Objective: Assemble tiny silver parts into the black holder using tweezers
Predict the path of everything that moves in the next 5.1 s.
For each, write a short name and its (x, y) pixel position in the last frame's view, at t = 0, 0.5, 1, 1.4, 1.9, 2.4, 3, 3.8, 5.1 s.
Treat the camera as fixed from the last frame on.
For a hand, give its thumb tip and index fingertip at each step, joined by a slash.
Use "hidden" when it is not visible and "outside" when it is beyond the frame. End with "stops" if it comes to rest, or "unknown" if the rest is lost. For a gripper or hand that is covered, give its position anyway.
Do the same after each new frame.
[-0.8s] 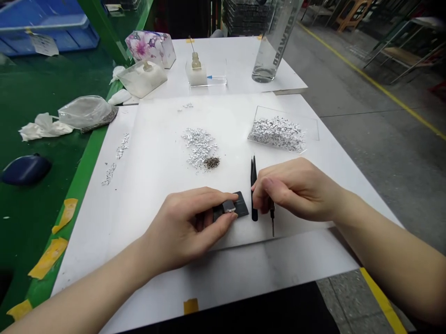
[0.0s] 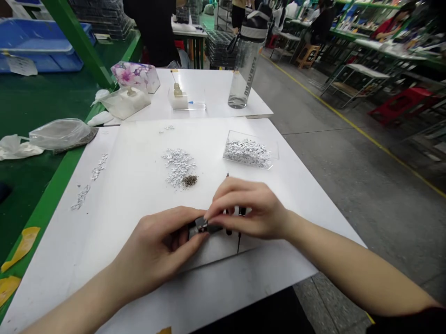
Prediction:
tiny silver part: hidden hidden hidden hidden (163, 139) (154, 162) (199, 217) (210, 209) (206, 233)
left hand: (203, 232)/(213, 222) (208, 232)/(213, 217) (156, 155)/(159, 148) (174, 162)/(171, 158) (168, 140)/(164, 140) (152, 153)/(151, 153) (199, 218)/(190, 191) (208, 242)/(208, 209) (206, 237)/(216, 224)
right hand: (214, 219)/(211, 220) (262, 126)/(256, 126) (242, 169)/(236, 177) (227, 195)/(223, 203) (226, 195)/(223, 204) (223, 198)/(221, 206) (218, 208)/(203, 203) (213, 209)/(211, 210) (224, 189)/(226, 187)

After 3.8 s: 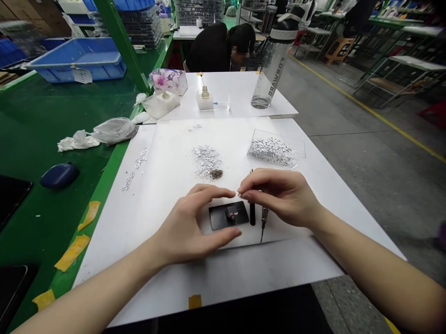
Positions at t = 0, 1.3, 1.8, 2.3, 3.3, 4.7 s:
black tweezers: (252, 206) (252, 206) (253, 197) (264, 117) (256, 174) (254, 171)
tiny silver part: (240, 194) (233, 217) stops
left hand: (235, 225)/(236, 196) (233, 220)/(242, 210) (232, 216)/(239, 205) (229, 217)/(239, 208) (227, 213)/(238, 205) (230, 215)/(242, 207)
right hand: (242, 194)/(241, 195) (250, 180)/(251, 179) (247, 187)/(235, 173) (245, 141)/(237, 140) (224, 180)/(219, 177) (222, 179)/(217, 178)

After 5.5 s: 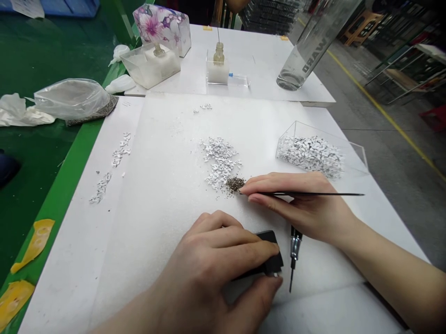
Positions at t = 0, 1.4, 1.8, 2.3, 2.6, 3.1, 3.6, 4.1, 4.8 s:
black holder block: (263, 263) (254, 260) (252, 260) stops
black tweezers: (301, 194) (387, 252) (373, 242) (380, 255) (404, 283) (393, 257) (390, 263) (396, 269) (406, 295)
tiny silver part: (277, 275) (267, 264) stops
left hand: (270, 269)/(290, 259) (265, 269)/(272, 261) (264, 269)/(274, 263) (266, 268)/(276, 267) (264, 267)/(272, 280) (264, 269)/(276, 273) (263, 269)/(278, 271) (263, 268)/(276, 266) (263, 267)/(276, 264)
right hand: (251, 199)/(242, 197) (302, 287)/(290, 279) (305, 278)/(289, 272) (309, 294)/(294, 289) (309, 303)/(291, 293) (308, 291)/(296, 289) (306, 298)/(292, 295) (310, 306)/(293, 296) (309, 306)/(293, 298)

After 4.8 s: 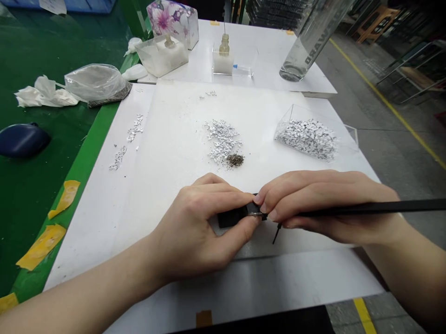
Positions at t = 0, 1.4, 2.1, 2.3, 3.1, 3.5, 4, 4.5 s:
black tweezers: (355, 210) (343, 184) (360, 206) (365, 194) (294, 167) (289, 172) (339, 180) (341, 189)
right hand: (285, 234)/(273, 227) (282, 220)/(273, 216) (285, 230)/(273, 231) (280, 227)/(271, 229) (249, 172)/(241, 168) (246, 175)/(237, 170) (289, 211)/(274, 203) (286, 225)/(272, 222)

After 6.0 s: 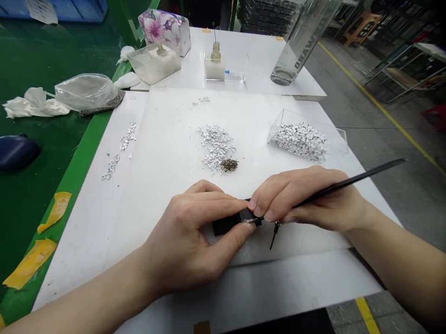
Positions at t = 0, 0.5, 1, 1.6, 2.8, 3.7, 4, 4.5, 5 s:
black tweezers: (326, 191) (321, 187) (321, 188) (319, 188) (304, 155) (284, 177) (290, 173) (289, 173) (321, 183)
right hand: (280, 228)/(266, 228) (280, 222)/(268, 224) (278, 223)/(264, 224) (279, 222)/(264, 222) (255, 170)/(249, 170) (242, 179)/(231, 177) (245, 178)/(237, 174) (246, 179)/(235, 176) (277, 220)/(262, 218)

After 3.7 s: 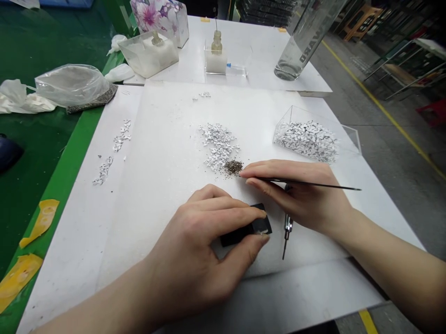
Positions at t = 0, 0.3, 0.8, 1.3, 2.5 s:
black tweezers: (300, 183) (306, 178) (305, 179) (354, 196) (348, 196)
right hand: (250, 183)/(239, 182) (254, 182)/(245, 179) (254, 184)/(243, 181) (298, 235)/(281, 234) (303, 238)/(287, 236)

